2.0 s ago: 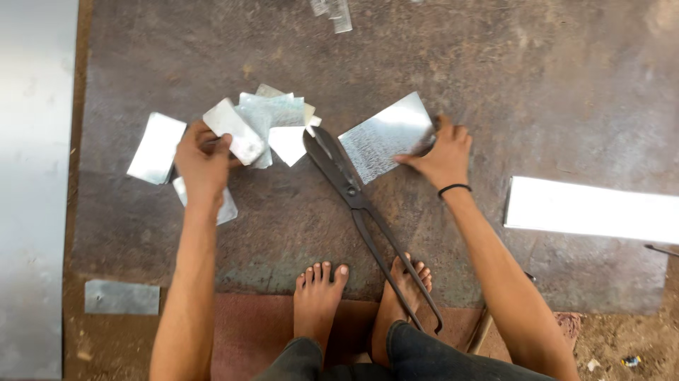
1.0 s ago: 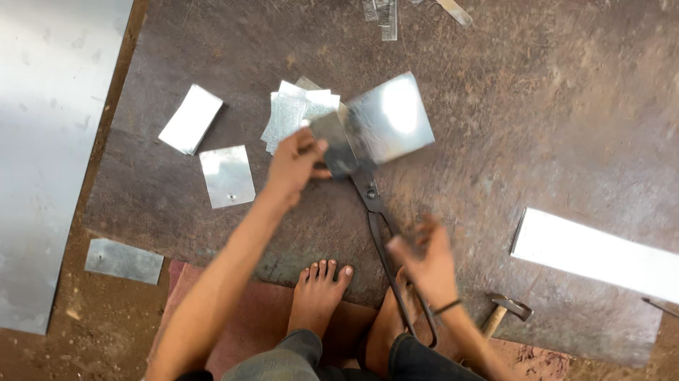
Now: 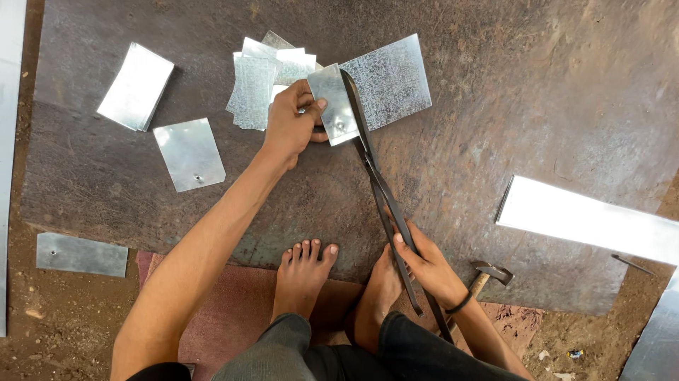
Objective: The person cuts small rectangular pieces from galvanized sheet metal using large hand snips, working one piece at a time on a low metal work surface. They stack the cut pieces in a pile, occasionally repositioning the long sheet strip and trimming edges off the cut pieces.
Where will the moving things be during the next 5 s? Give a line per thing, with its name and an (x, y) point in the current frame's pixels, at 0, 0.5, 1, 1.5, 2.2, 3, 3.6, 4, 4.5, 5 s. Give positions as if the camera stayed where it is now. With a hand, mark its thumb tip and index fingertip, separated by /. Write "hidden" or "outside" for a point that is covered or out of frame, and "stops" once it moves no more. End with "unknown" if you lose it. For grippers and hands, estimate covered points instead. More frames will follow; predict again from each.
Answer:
large dark metal snips: (370, 169) (372, 179) (378, 180) (373, 187) (363, 190) (363, 190) (363, 190) (363, 190) (368, 164) (364, 144)
small metal template with punched hole: (334, 104) (331, 110) (346, 139) (321, 127) (258, 89) (355, 161) (352, 170) (301, 106) (285, 54) (333, 102)
short galvanized sheet piece: (380, 85) (374, 92) (391, 119) (390, 122) (382, 123) (385, 144) (382, 153) (334, 85) (313, 39) (363, 87)
small galvanized rectangle: hidden hidden hidden hidden (263, 107) (249, 85) stops
left hand: (323, 104)/(327, 96) (322, 107)/(322, 97) (338, 136)/(337, 126) (313, 120)/(311, 107) (252, 97)/(244, 81) (345, 162)/(349, 149) (344, 174)/(346, 167) (292, 112)/(280, 92) (277, 61)/(280, 45) (322, 106)/(325, 97)
right hand: (396, 237)/(390, 225) (382, 221)/(389, 221) (384, 219)/(382, 224) (376, 229)/(392, 235) (386, 157)/(368, 86) (412, 162)/(415, 151) (368, 204)/(388, 176) (355, 232)/(393, 192) (394, 232)/(394, 213) (388, 222)/(386, 212)

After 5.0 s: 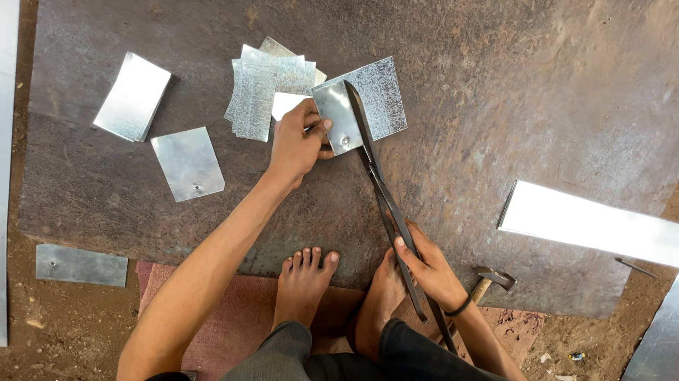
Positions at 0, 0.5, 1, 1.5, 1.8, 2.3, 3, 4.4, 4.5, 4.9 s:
large dark metal snips: (375, 177) (389, 182) (402, 224) (402, 273) (402, 273) (402, 273) (402, 273) (376, 185) (379, 185) (380, 194)
small metal template with punched hole: (338, 117) (338, 120) (357, 168) (260, 120) (236, 116) (355, 182) (354, 188) (340, 118) (340, 119) (350, 145)
short galvanized sheet piece: (369, 103) (370, 105) (392, 152) (391, 156) (391, 159) (373, 177) (375, 185) (361, 109) (362, 109) (375, 136)
small galvanized rectangle: hidden hidden hidden (275, 112) (251, 102) (240, 100) stops
left hand: (327, 122)/(330, 112) (331, 124)/(331, 114) (348, 175)/(347, 167) (254, 126)/(251, 111) (224, 117)/(216, 95) (348, 189)/(349, 173) (347, 195)/(348, 178) (331, 123)/(330, 117) (332, 123)/(331, 116) (343, 151)/(341, 138)
right hand: (395, 238)/(391, 226) (390, 226)/(399, 228) (389, 234)/(395, 238) (397, 210)/(421, 199) (381, 191)/(424, 155) (396, 195)/(394, 182) (371, 228)/(394, 185) (387, 238)/(393, 240) stops

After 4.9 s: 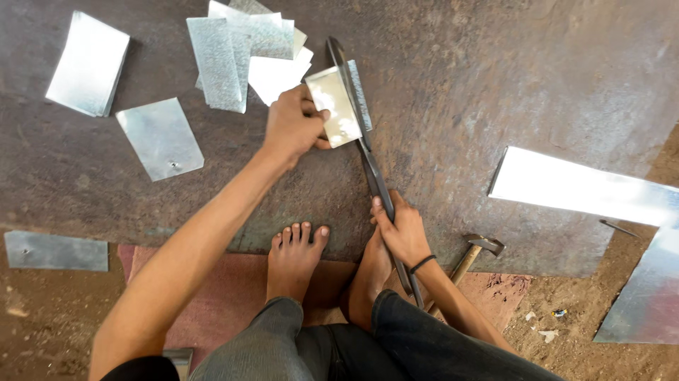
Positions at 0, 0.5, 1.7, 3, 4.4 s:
large dark metal snips: (366, 153) (358, 161) (390, 180) stops
small metal template with punched hole: (334, 107) (304, 96) (275, 125) (288, 155) (290, 149)
short galvanized sheet piece: (360, 95) (383, 103) stops
long galvanized metal strip: (588, 187) (588, 187) (492, 176) (419, 91) (465, 74)
left hand: (328, 113)/(324, 99) (294, 97)/(295, 77) (267, 127)/(270, 99) (281, 159)/(278, 145) (286, 155)/(287, 139)
right hand: (375, 199)/(379, 206) (361, 206)/(378, 198) (431, 206)/(421, 202) (436, 187)/(460, 168) (365, 220)/(400, 183)

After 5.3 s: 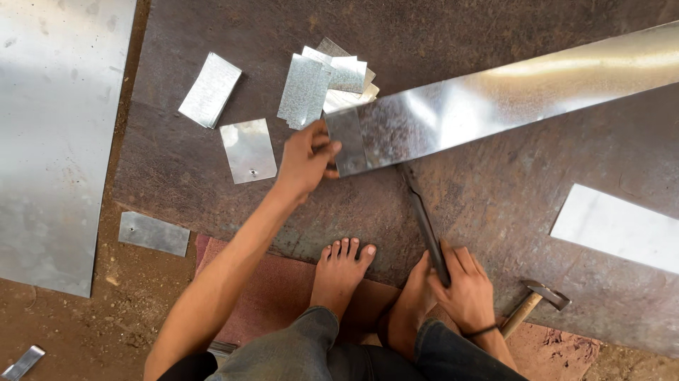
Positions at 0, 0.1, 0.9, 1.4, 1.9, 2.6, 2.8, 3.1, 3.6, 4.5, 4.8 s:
large dark metal snips: (413, 190) (416, 188) (434, 168) (438, 167) (434, 179) (429, 179) (427, 177) (426, 172) (420, 163) (400, 194) (400, 194)
small metal template with punched hole: (346, 142) (346, 122) (391, 107) (394, 109) (388, 114) (398, 145) (398, 143) (395, 144) (388, 147) (299, 83) (302, 107)
long galvanized metal strip: (507, 94) (504, 82) (523, 69) (508, 81) (501, 89) (555, 92) (569, 88) (567, 83) (565, 83) (565, 83) (553, 81)
left hand: (337, 148)/(337, 136) (336, 127)/(335, 113) (382, 110)/(381, 102) (387, 114)/(385, 103) (383, 116)/(381, 106) (392, 149)/(389, 139) (390, 144)/(390, 135) (388, 147)/(389, 137) (381, 148)/(383, 140) (289, 84)/(285, 64) (294, 111)/(290, 94)
right hand: (435, 267)/(444, 251) (447, 272)/(447, 263) (450, 271)/(441, 238) (437, 252)/(445, 228) (431, 240)/(437, 242) (427, 217)/(432, 227) (425, 218)/(431, 229) (431, 220)/(418, 217) (443, 215)/(413, 214) (432, 180)/(450, 134) (420, 157)/(430, 99)

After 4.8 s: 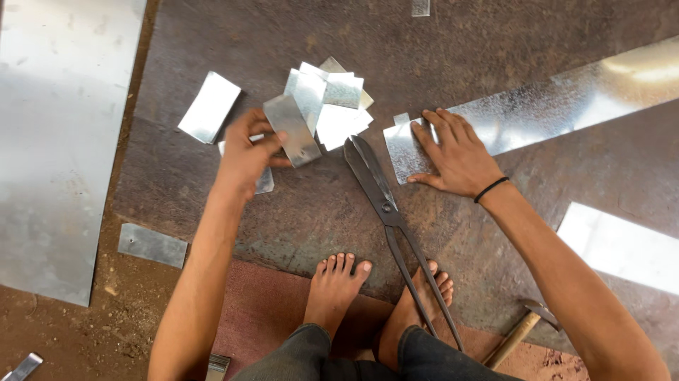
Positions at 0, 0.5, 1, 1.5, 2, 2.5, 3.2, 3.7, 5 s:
large dark metal snips: (388, 213) (388, 213) (388, 213) (407, 216) (406, 194) (402, 201) (404, 210) (381, 203) (381, 203)
small metal template with punched hole: (292, 130) (324, 193) (348, 202) (342, 99) (371, 129) (372, 136) (380, 173) (300, 114) (344, 190)
long galvanized metal strip: (536, 111) (503, 132) (495, 137) (499, 82) (493, 97) (468, 112) (484, 137) (497, 130) (494, 129)
small galvanized rectangle: hidden hidden hidden hidden hidden hidden hidden (313, 123) (300, 111)
left hand: (284, 134)/(281, 117) (317, 197)/(318, 182) (341, 202)/(343, 190) (336, 101)/(340, 85) (362, 132)/(365, 116) (364, 141)/(367, 128) (372, 176)/(370, 168) (291, 115)/(289, 97) (336, 194)/(336, 180)
right hand: (410, 178)/(419, 122) (377, 178)/(379, 155) (396, 274)/(423, 248) (428, 282)/(421, 261) (426, 257)/(416, 237) (412, 251)/(416, 259) (409, 244)/(412, 255) (416, 238)/(430, 230) (392, 261)/(428, 230)

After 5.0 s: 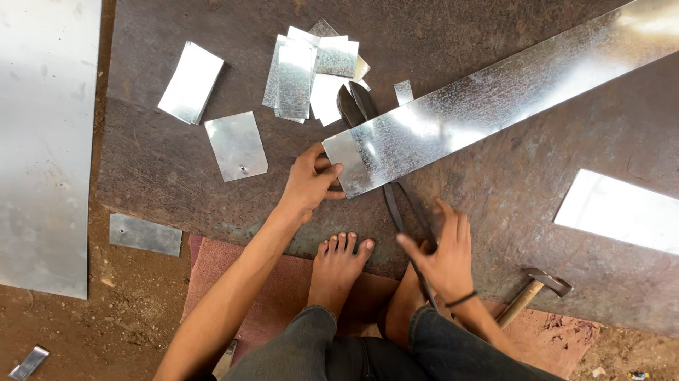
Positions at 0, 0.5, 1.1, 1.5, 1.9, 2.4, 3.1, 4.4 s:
large dark metal snips: (386, 180) (412, 196) (412, 159) (412, 157) (409, 163) (411, 169) (390, 163) (390, 163)
small metal template with punched hole: (347, 164) (344, 60) (377, 90) (378, 89) (375, 94) (381, 127) (283, 71) (345, 145)
long galvanized metal strip: (509, 90) (506, 38) (504, 54) (494, 58) (463, 72) (494, 89) (532, 69) (522, 71)
left hand: (339, 169)/(338, 154) (335, 63)/(337, 46) (366, 93)/(368, 78) (367, 92)/(368, 80) (365, 98)/(365, 79) (371, 128)/(370, 115) (275, 70)/(271, 52) (334, 146)/(337, 127)
right hand: (401, 236)/(438, 202) (441, 277)/(436, 256) (443, 243)/(429, 225) (432, 237)/(427, 208) (422, 224)/(426, 232) (422, 220)/(420, 225) (432, 151)/(455, 99) (401, 227)/(425, 198)

